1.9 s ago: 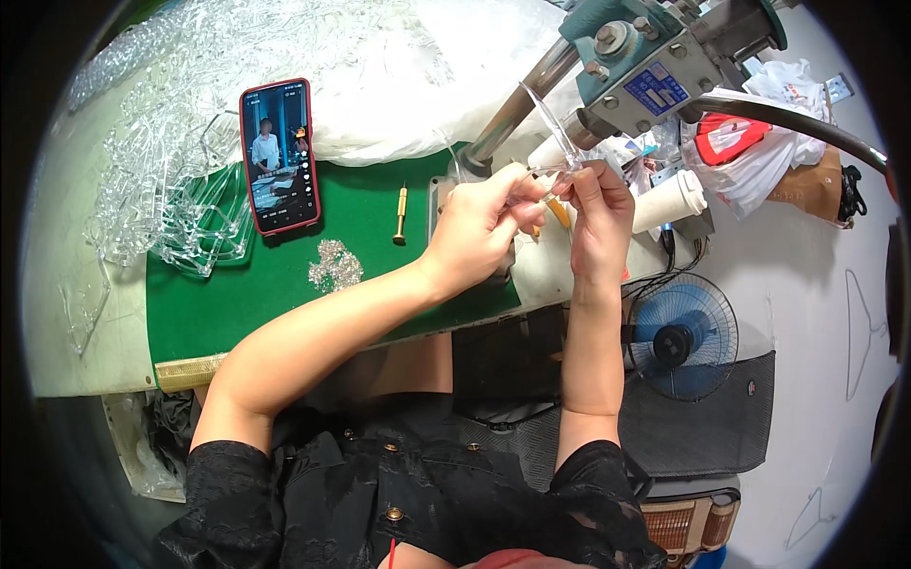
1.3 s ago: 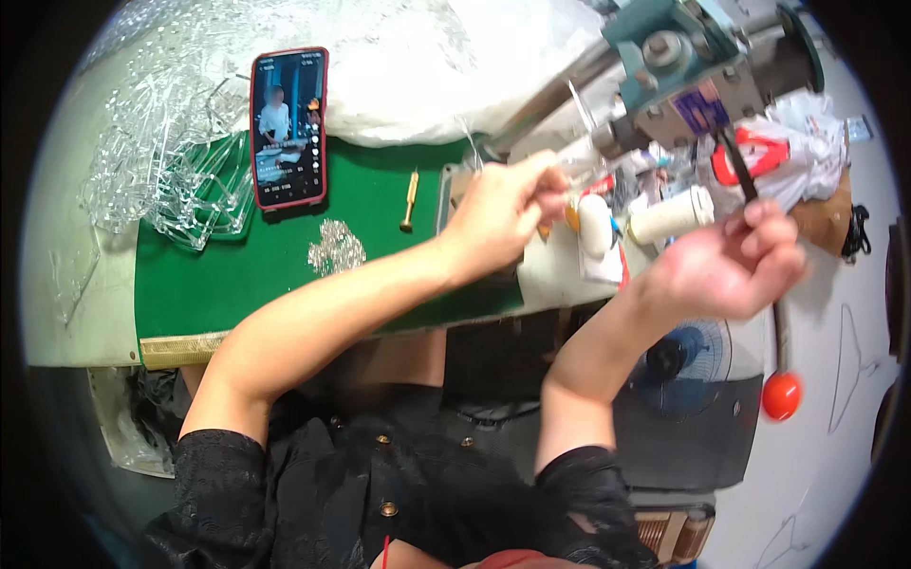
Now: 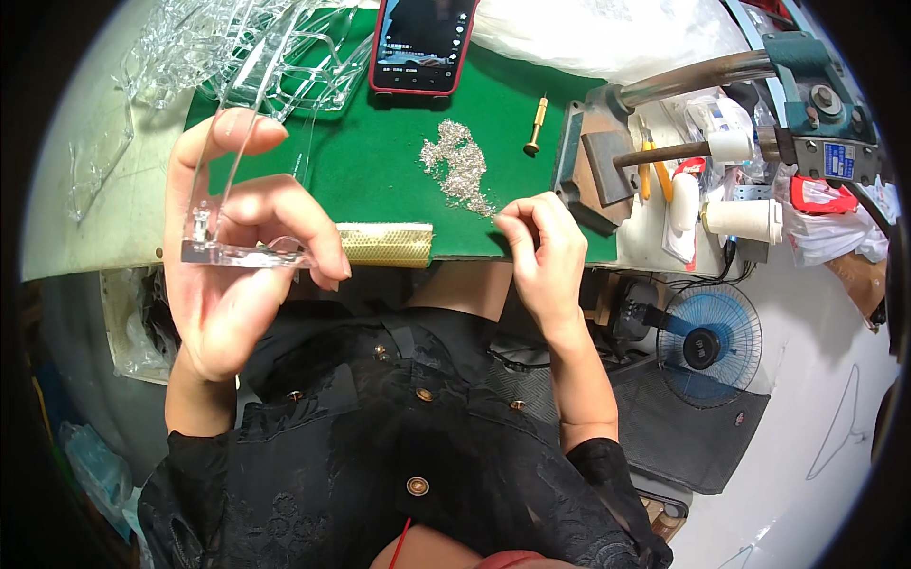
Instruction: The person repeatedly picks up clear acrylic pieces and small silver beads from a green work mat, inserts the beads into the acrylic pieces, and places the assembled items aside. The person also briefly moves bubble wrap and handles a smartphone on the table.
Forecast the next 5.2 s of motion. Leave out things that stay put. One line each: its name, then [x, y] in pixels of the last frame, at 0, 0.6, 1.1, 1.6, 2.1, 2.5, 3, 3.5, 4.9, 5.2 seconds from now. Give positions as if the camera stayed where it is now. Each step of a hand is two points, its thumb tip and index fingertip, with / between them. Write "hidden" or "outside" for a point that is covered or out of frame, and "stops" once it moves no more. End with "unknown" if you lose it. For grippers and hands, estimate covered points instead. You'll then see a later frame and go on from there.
clear plastic eyeglass frame: [235, 245] [357, 274] [527, 276] [540, 277] [541, 278] [542, 280] [541, 274] [598, 221] [684, 149] [77, 306]
left hand: [261, 268]/[266, 114] [369, 357]/[372, 150] [548, 332]/[555, 198] [561, 334]/[568, 205] [566, 329]/[569, 206] [564, 336]/[565, 207] [567, 327]/[564, 207] [611, 260]/[612, 167] [658, 173]/[646, 164] [67, 308]/[84, 297]
right hand: [496, 223]/[513, 217] [493, 221]/[506, 222] [563, 284]/[580, 264] [548, 280]/[576, 262] [556, 273]/[582, 255] [554, 267]/[582, 256] [550, 269]/[581, 255] [615, 242]/[607, 212] unknown

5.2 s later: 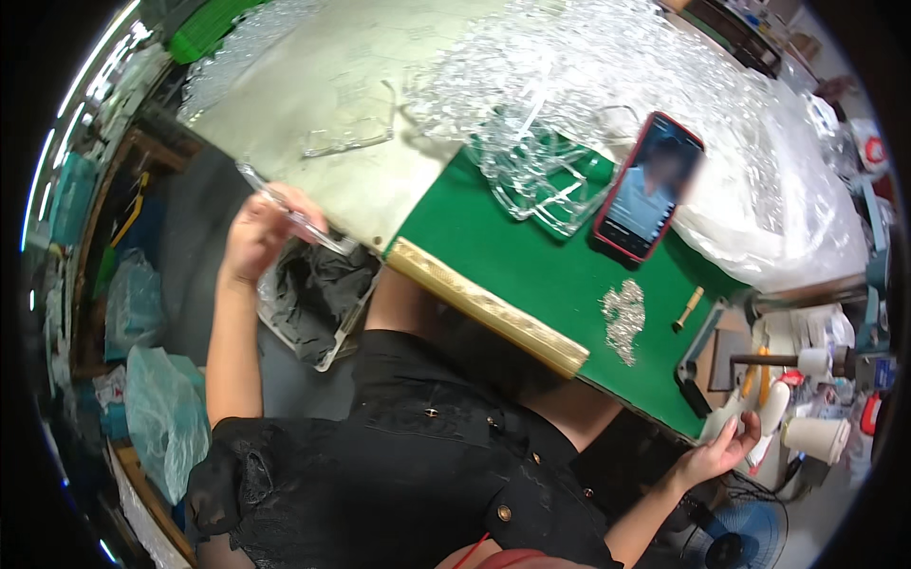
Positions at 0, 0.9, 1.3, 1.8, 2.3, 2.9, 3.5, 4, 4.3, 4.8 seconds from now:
clear plastic eyeglass frame: [299, 218] [358, 141] stops
clear plastic eyeglass frame: hidden hidden hidden [511, 207] [540, 349] [557, 360] [568, 368] [638, 411] stops
left hand: [282, 209]/[302, 216] [500, 84]/[486, 63] [498, 47]/[486, 39] [476, 120]/[520, 114] [535, 405]/[585, 312] [554, 405]/[608, 328] [565, 410]/[618, 331] [628, 439]/[685, 366] stops
right hand: [737, 420]/[752, 411] [701, 400]/[705, 402] [670, 390]/[676, 390] [643, 372]/[649, 357] [641, 389]/[649, 372] [639, 371]/[648, 369] [646, 371]/[652, 373] [657, 408]/[675, 408] stops

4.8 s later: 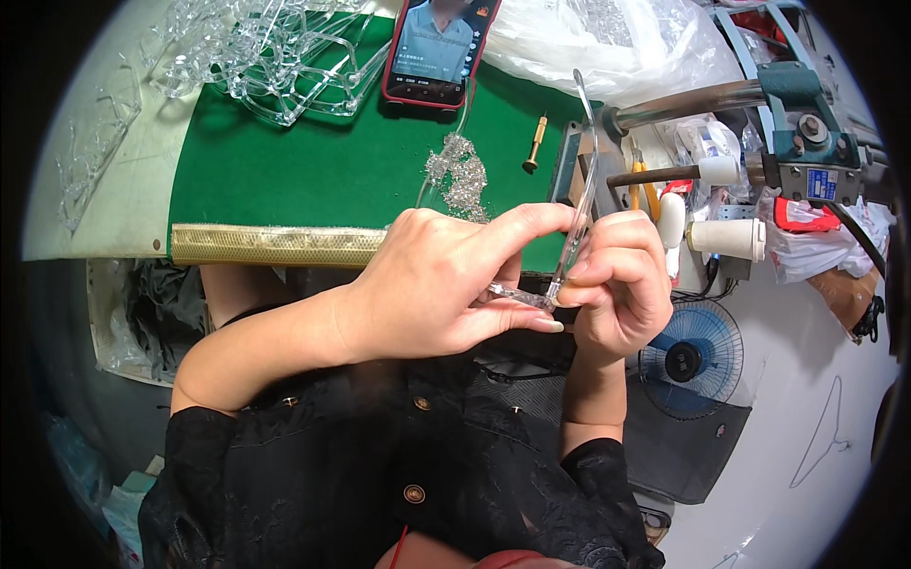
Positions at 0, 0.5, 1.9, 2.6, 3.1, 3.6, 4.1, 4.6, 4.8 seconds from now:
clear plastic eyeglass frame: [530, 292] [536, 289] [495, 251] [497, 259] [530, 289] [534, 290] [627, 225] [704, 178] [704, 175]
left hand: [535, 325]/[567, 214] [542, 321]/[571, 206] [514, 299]/[534, 163] [506, 306]/[528, 174] [536, 327]/[567, 214] [538, 326]/[567, 215] [613, 246]/[638, 186] [667, 199]/[672, 191] [670, 190]/[677, 185]
right hand: [544, 289]/[574, 269] [557, 279]/[579, 264] [550, 233]/[549, 231] [511, 233]/[524, 232] [569, 293]/[583, 280] [561, 298]/[580, 268] [657, 251]/[649, 204] [722, 192]/[709, 194] [719, 185]/[714, 192]

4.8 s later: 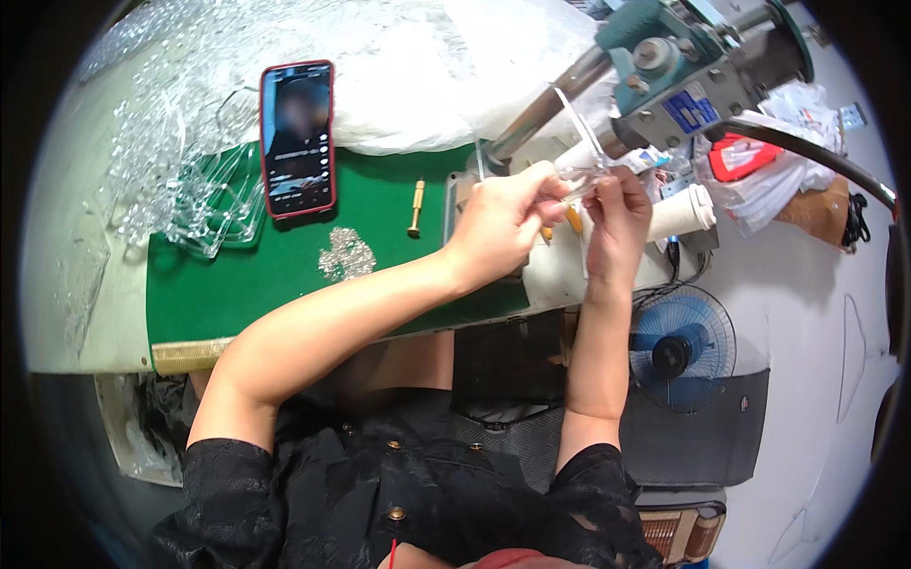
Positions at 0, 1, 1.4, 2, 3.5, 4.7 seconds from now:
clear plastic eyeglass frame: [581, 171] [501, 207] [218, 371] [187, 361] [266, 365] [275, 367]
left hand: [548, 202]/[554, 194] [463, 250]/[470, 220] [163, 300]/[106, 254] [202, 365]/[191, 295] [265, 402]/[267, 272] [288, 427]/[284, 292]
right hand: [602, 173]/[600, 182] [538, 238]/[547, 224] [414, 298]/[411, 290] [413, 306]/[418, 297] [404, 289]/[415, 287] [407, 307]/[416, 302]

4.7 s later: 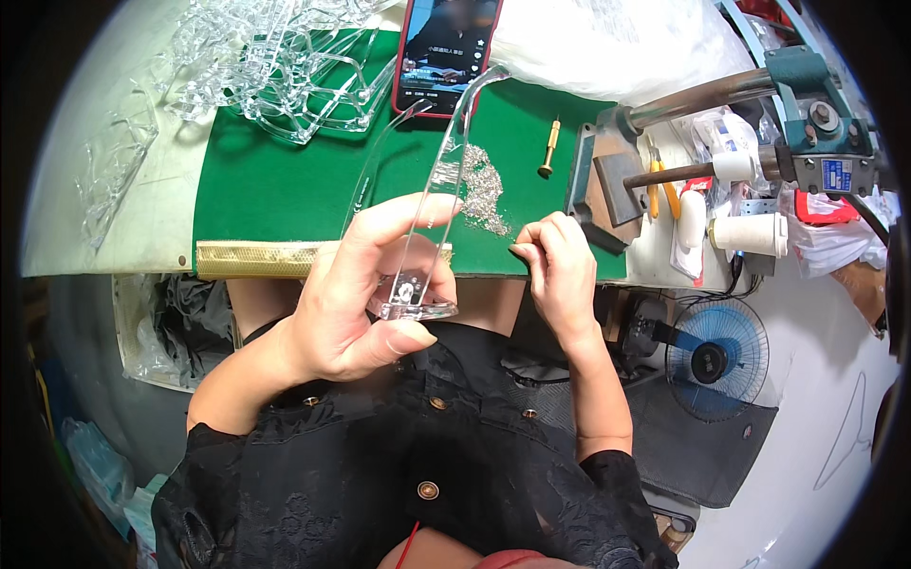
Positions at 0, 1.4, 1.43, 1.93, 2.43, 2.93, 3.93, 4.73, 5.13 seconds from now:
clear plastic eyeglass frame: [410, 292] [552, 298] [552, 298] [551, 294] [552, 289] [553, 283] [683, 192] [712, 184] [669, 163]
black press lever with red knob: [875, 225] [875, 225] [875, 225] [875, 225] [875, 225] [875, 225] [875, 225] [860, 300] hidden
left hand: [422, 374]/[431, 199] [568, 354]/[575, 227] [568, 354]/[574, 227] [566, 345]/[575, 228] [569, 340]/[576, 224] [569, 331]/[573, 221] [663, 213]/[644, 198] [702, 205]/[683, 195] [652, 195]/[645, 185]
right hand: [518, 246]/[530, 244] [563, 301]/[586, 271] [563, 301]/[587, 271] [558, 294]/[581, 268] [555, 295]/[584, 264] [552, 286]/[583, 268] [727, 202]/[721, 193] [859, 325]/[864, 302] [850, 259]/[864, 240]

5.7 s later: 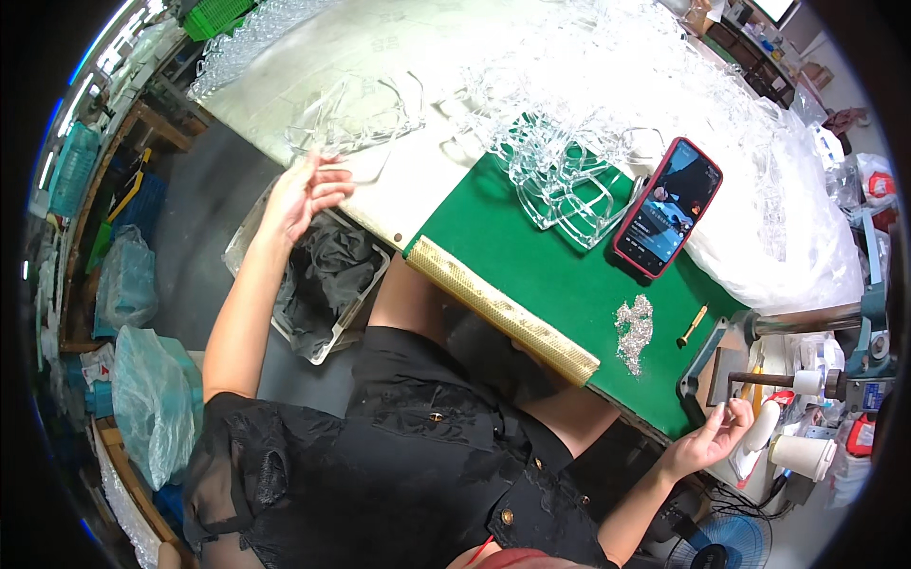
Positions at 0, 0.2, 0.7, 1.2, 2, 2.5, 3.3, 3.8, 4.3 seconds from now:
clear plastic eyeglass frame: hidden hidden hidden [521, 119] [603, 320] [577, 371] [642, 416] [652, 420] [652, 419]
left hand: [315, 148]/[338, 159] [359, 141]/[367, 154] [503, 97]/[541, 80] [506, 109]/[521, 96] [626, 354]/[623, 284] [555, 439]/[621, 334] [626, 440]/[687, 372] [642, 445]/[701, 383] [643, 443]/[699, 380]
right hand: [722, 409]/[732, 403] [704, 424]/[709, 422] [624, 400]/[636, 376] [647, 397]/[655, 385] [642, 389]/[648, 386] [639, 384]/[648, 383] [686, 418]/[688, 420] [670, 423]/[684, 419] [669, 420]/[686, 414]

